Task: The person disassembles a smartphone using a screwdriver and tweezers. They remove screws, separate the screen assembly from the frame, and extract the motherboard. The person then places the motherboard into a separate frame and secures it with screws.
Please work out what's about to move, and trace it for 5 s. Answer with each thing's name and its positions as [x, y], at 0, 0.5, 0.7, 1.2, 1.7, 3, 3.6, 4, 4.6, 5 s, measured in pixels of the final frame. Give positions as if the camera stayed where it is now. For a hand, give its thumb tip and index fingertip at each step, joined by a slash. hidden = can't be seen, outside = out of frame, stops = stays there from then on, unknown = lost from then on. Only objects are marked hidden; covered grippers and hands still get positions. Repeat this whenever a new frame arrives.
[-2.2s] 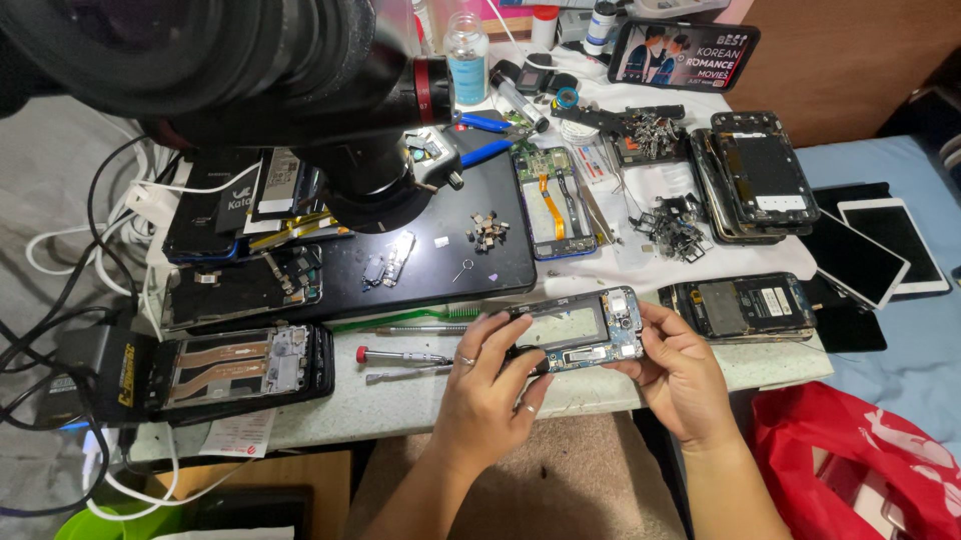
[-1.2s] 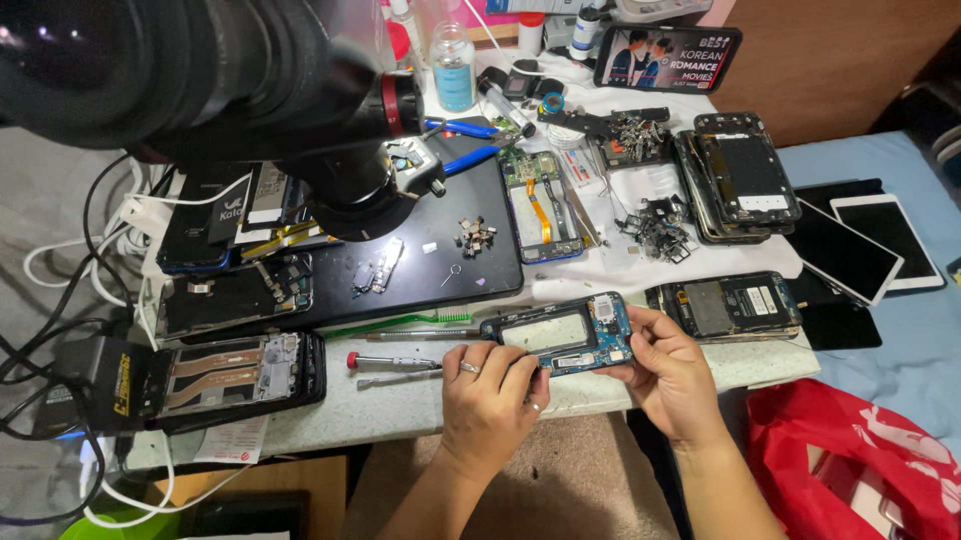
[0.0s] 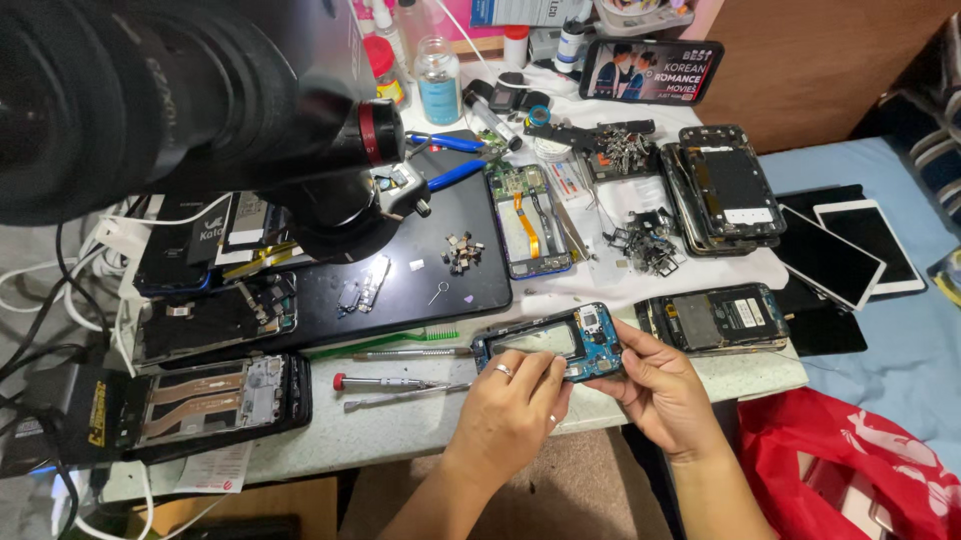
phone frame with blue motherboard: [548, 347] [549, 346] [553, 342] [584, 321] [578, 325] [563, 335] [557, 337] [553, 347] stops
metal tweezers: [402, 397] [402, 397] [402, 397] [402, 397] [416, 399] [392, 424] [448, 389] [471, 407] [488, 422] [494, 417]
red-capped precision screwdriver: [386, 382] [386, 382] [386, 382] [386, 382] [395, 379] [405, 360] stops
left hand: [565, 389]/[561, 358] [568, 390]/[563, 360] [530, 379]/[533, 356] [402, 409]/[410, 395] [420, 399]/[433, 377] [426, 395]/[418, 405] [490, 381]/[485, 366] [508, 400]/[505, 383] [521, 414]/[517, 406] [525, 424]/[524, 411]
right hand: [627, 350]/[601, 321] [629, 350]/[610, 324] [639, 345]/[623, 322] [661, 344]/[648, 314] [658, 345]/[645, 318] [646, 349]/[633, 321] [619, 349]/[623, 319] [612, 365]/[625, 332] [572, 387]/[575, 366] [572, 383]/[572, 364]

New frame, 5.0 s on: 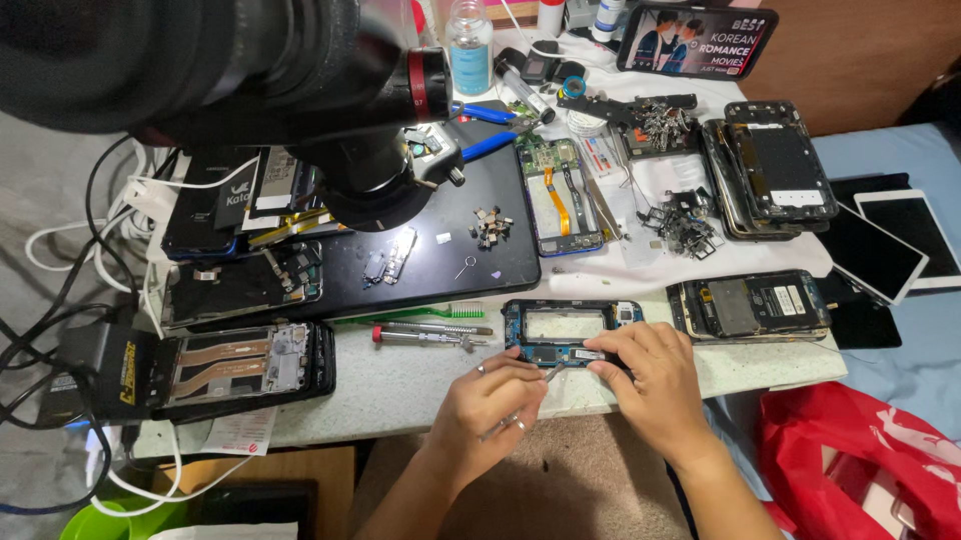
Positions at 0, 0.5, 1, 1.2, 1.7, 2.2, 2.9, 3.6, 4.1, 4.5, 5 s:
phone frame with blue motherboard: [574, 333] [575, 335] [573, 335] [571, 334] [570, 340] [569, 344] [569, 345] [570, 347] [571, 351] [534, 355] [562, 347]
metal tweezers: [522, 397] [557, 401] [555, 405] [556, 403] [487, 405] [491, 410] [488, 413] [492, 418] [493, 422] [493, 419] [424, 417]
left hand: [543, 404]/[542, 392] [558, 420]/[558, 408] [561, 415]/[554, 408] [559, 418]/[554, 410] [489, 424]/[489, 409] [495, 430]/[493, 418] [494, 427]/[490, 420] [509, 422]/[500, 417] [504, 432]/[493, 434] [502, 424]/[493, 424] [427, 409]/[429, 394]
right hand: [592, 365]/[593, 346] [587, 373]/[595, 348] [589, 368]/[592, 345] [588, 366]/[592, 346] [590, 369]/[593, 347] [592, 371]/[594, 353] [593, 371]/[593, 351] [593, 373]/[594, 350] [593, 377]/[594, 355] [540, 400]/[544, 359] [558, 382]/[559, 357]

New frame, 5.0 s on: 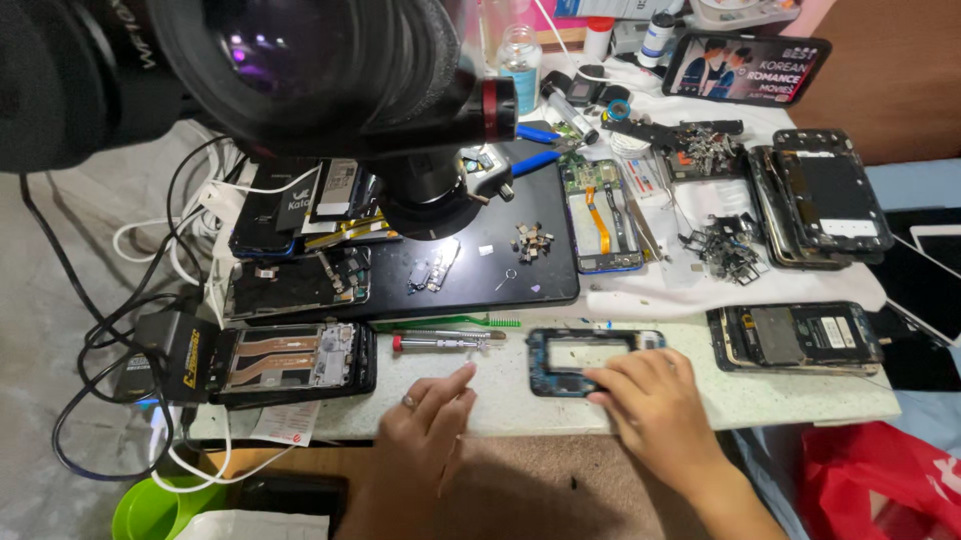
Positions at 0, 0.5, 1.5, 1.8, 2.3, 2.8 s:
phone frame with blue motherboard: [596, 363] [617, 364] stops
metal tweezers: [458, 424] [476, 416] [482, 424] [479, 411] [480, 382] [479, 382]
red-capped precision screwdriver: [441, 343] [441, 343] [456, 345] [456, 344] [456, 344] [469, 344]
left hand: [459, 418]/[462, 402] [484, 412]/[492, 395] [509, 390]/[494, 375] [498, 396]/[496, 380] [480, 388]/[467, 383] [465, 341]/[476, 320]
right hand: [591, 399]/[592, 373] [618, 400]/[615, 373] [619, 392]/[620, 367] stops

